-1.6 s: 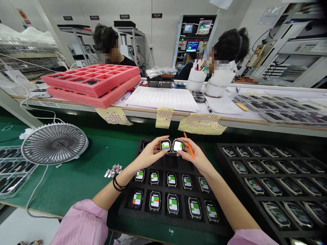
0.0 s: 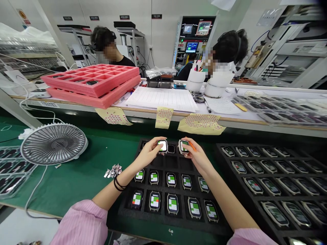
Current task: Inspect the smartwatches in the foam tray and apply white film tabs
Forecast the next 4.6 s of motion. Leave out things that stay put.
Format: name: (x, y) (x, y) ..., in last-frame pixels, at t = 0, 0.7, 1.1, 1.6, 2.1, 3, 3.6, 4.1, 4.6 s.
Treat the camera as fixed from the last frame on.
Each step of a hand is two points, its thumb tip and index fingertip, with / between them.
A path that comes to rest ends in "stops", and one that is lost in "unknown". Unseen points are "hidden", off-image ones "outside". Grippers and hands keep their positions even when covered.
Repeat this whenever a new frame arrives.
silver square smartwatch: (162, 146) (163, 147) (161, 148) (161, 147) (162, 144) (163, 145) (163, 145) (164, 148) (168, 156)
silver square smartwatch: (184, 146) (183, 145) (184, 147) (181, 145) (181, 145) (185, 149) (185, 148) (182, 148) (174, 154)
orange plastic stick: (191, 144) (191, 145) (192, 144) (191, 145) (191, 144) (193, 145) (194, 144) (192, 145) (183, 154)
left hand: (164, 144)/(167, 139) (168, 150)/(168, 140) (167, 145)/(167, 143) (163, 140)/(166, 139) (162, 141)/(165, 134) (169, 153)/(167, 137) (169, 151)/(168, 137) (170, 157)/(169, 140) (169, 159)/(174, 149)
right hand: (182, 143)/(181, 141) (181, 146)/(181, 139) (182, 143)/(182, 141) (182, 145)/(180, 139) (181, 145)/(180, 139) (183, 143)/(182, 143) (185, 141)/(183, 143) (182, 143)/(179, 143) (172, 160)/(169, 143)

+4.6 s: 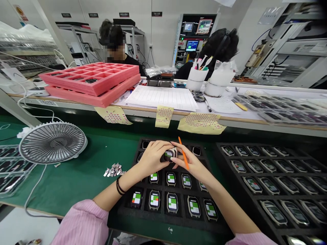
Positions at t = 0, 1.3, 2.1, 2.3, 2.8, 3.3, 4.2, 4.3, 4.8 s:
silver square smartwatch: (174, 153) (176, 155) (175, 153) (174, 152) (176, 153) (176, 154) (180, 151) stops
orange plastic stick: (183, 154) (200, 148) (216, 167) (212, 168) (212, 166) (212, 169) (197, 153) (197, 153) (200, 153)
left hand: (168, 158)/(174, 149) (171, 162)/(176, 147) (169, 160)/(174, 145) (169, 159)/(173, 144) (169, 160)/(175, 145) (169, 161)/(175, 146) (177, 162)/(183, 155) (177, 161)/(183, 154) (171, 157)/(165, 131)
right hand: (172, 159)/(169, 143) (191, 149)/(183, 139) (210, 158)/(190, 161) (206, 157)/(187, 160) (206, 156)/(188, 162) (204, 158)/(185, 163) (176, 155)/(187, 156) (176, 156)/(187, 156) (183, 149)/(188, 154)

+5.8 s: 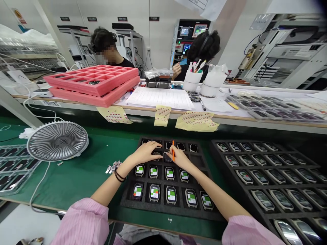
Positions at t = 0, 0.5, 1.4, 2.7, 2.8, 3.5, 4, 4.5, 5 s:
orange plastic stick: (173, 151) (161, 164) (154, 166) (169, 161) stops
silver square smartwatch: hidden (140, 171) (142, 170) (156, 143) (158, 142) (163, 146) stops
silver square smartwatch: (154, 171) (154, 171) (150, 170) (174, 144) (175, 143) (175, 146) stops
left hand: (161, 158)/(162, 148) (140, 163)/(139, 164) (142, 166)/(143, 168) (154, 138)/(159, 136) (158, 138)/(161, 135) (164, 142)/(166, 141) (166, 144)/(166, 141) (165, 143)/(166, 140) (164, 142)/(166, 140)
right hand: (167, 153)/(172, 153) (161, 166)/(157, 165) (148, 174)/(147, 169) (176, 144)/(174, 140) (175, 146)/(174, 138) (177, 143)/(171, 142) (177, 143)/(171, 142) (175, 147)/(171, 141) (175, 146)/(172, 142)

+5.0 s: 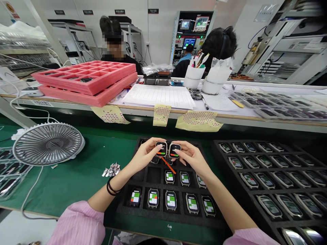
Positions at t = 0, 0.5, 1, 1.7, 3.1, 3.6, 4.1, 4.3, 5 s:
orange plastic stick: (169, 165) (169, 165) (169, 165) (169, 165) (169, 165) (169, 165) (176, 160) (179, 147) (188, 145)
silver square smartwatch: (161, 149) (161, 148) (162, 148) (165, 153) (161, 151) (158, 150) (157, 150) (161, 153) (157, 142)
silver square smartwatch: (175, 150) (175, 150) (174, 150) (173, 152) (167, 151) (165, 148) (164, 149) (168, 152) (176, 146)
left hand: (163, 145)/(166, 142) (163, 145)/(166, 141) (165, 148)/(166, 141) (169, 161)/(169, 148) (160, 157)/(165, 145) (160, 156)/(162, 143) (159, 156)/(162, 143) (163, 159)/(166, 145) (163, 151)/(161, 135)
right hand: (175, 150)/(172, 144) (177, 148)/(171, 144) (177, 148)/(172, 144) (170, 162)/(169, 145) unknown

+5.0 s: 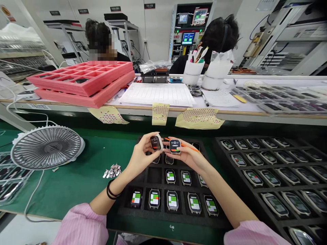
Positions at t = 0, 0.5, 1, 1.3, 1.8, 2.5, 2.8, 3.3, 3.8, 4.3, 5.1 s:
silver square smartwatch: (156, 142) (158, 145) (159, 145) (159, 146) (160, 148) (160, 145) (159, 148) (160, 149) (157, 147) (156, 151) (157, 151)
silver square smartwatch: (175, 146) (174, 147) (174, 147) (172, 148) (175, 149) (173, 146) (176, 148) (175, 149) (177, 150) stops
left hand: (163, 151)/(160, 135) (162, 150)/(163, 137) (162, 150)/(163, 135) (161, 148)/(163, 136) (159, 144)/(164, 138) (164, 151)/(163, 137) (160, 145)/(162, 142) (164, 149)/(164, 142) (163, 148)/(162, 142) (161, 143)/(161, 145) (162, 144)/(162, 145)
right hand: (176, 148)/(169, 139) (175, 150)/(169, 139) (173, 156)/(169, 139) (171, 158)/(167, 141) (175, 148)/(171, 141) (173, 150)/(170, 140) (175, 146)/(171, 143) (173, 151)/(169, 141) (173, 149)/(170, 144) (177, 142)/(172, 145) (176, 144)/(171, 144)

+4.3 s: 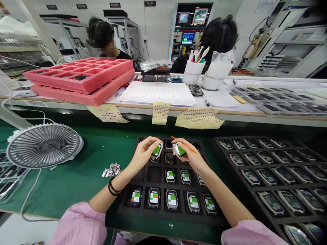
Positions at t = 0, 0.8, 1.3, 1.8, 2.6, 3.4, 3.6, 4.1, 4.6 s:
orange plastic stick: (185, 145) (186, 144) (185, 145) (185, 152) (181, 154) (181, 152) (206, 144) (210, 160) (213, 162)
silver square smartwatch: (157, 150) (158, 150) (159, 149) (168, 154) (169, 160) (169, 159) (162, 152) (163, 154) (166, 156)
silver square smartwatch: (180, 150) (179, 150) (179, 150) (174, 153) (175, 159) (175, 158) (169, 152) (170, 153) (173, 155)
left hand: (162, 142)/(161, 144) (163, 143)/(163, 144) (162, 142)/(164, 143) (170, 161)/(171, 146) (170, 164)/(173, 150) (169, 163)/(173, 151) (165, 159)/(168, 144) (168, 162)/(168, 144) (168, 164)/(170, 146)
right hand: (178, 142)/(172, 144) (177, 143)/(171, 143) (176, 144)/(171, 143) (173, 148)/(165, 142) (175, 162)/(166, 151) (173, 160)/(168, 147) (203, 142)/(187, 137) (210, 151)/(188, 161) (208, 151)/(188, 161)

